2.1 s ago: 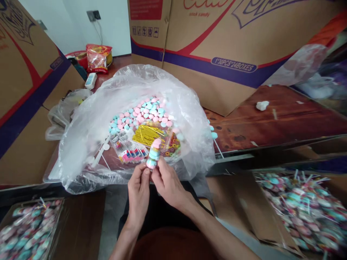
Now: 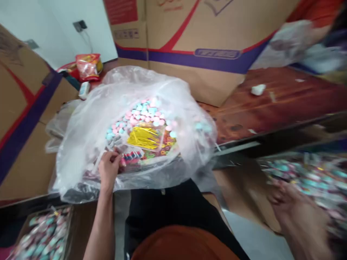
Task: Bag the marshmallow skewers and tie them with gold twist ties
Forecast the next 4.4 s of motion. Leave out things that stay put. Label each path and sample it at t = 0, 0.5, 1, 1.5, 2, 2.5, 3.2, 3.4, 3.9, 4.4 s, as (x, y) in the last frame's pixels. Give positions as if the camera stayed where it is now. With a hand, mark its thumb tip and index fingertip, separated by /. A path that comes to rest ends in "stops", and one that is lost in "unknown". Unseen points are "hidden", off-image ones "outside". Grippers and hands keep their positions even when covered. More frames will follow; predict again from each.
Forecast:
clear candy wrapper with colorful print: (128, 156) (131, 168) (144, 173) (161, 175) (158, 163) (138, 161) (136, 162) (133, 165) (133, 164) (132, 167)
blue and pink marshmallow skewer: (205, 128) (205, 128) (205, 128) (205, 128) (205, 121) (214, 129) (170, 168) (166, 174) (166, 175) (162, 179)
left hand: (120, 155)/(118, 156) (128, 163)/(126, 167) (142, 169)/(139, 170) (155, 172)/(149, 172) (146, 157)/(145, 162) (131, 158)/(135, 159) (127, 159)/(130, 161) (129, 160)/(130, 163) stops
right hand: (294, 172)/(288, 187) (141, 178)/(140, 171) (149, 169)/(155, 181) (173, 169)/(185, 188) (212, 134)/(213, 136) (227, 148)/(224, 151) (198, 181)/(192, 182) (192, 183)/(188, 189) (188, 184)/(189, 194) (186, 186)/(187, 196)

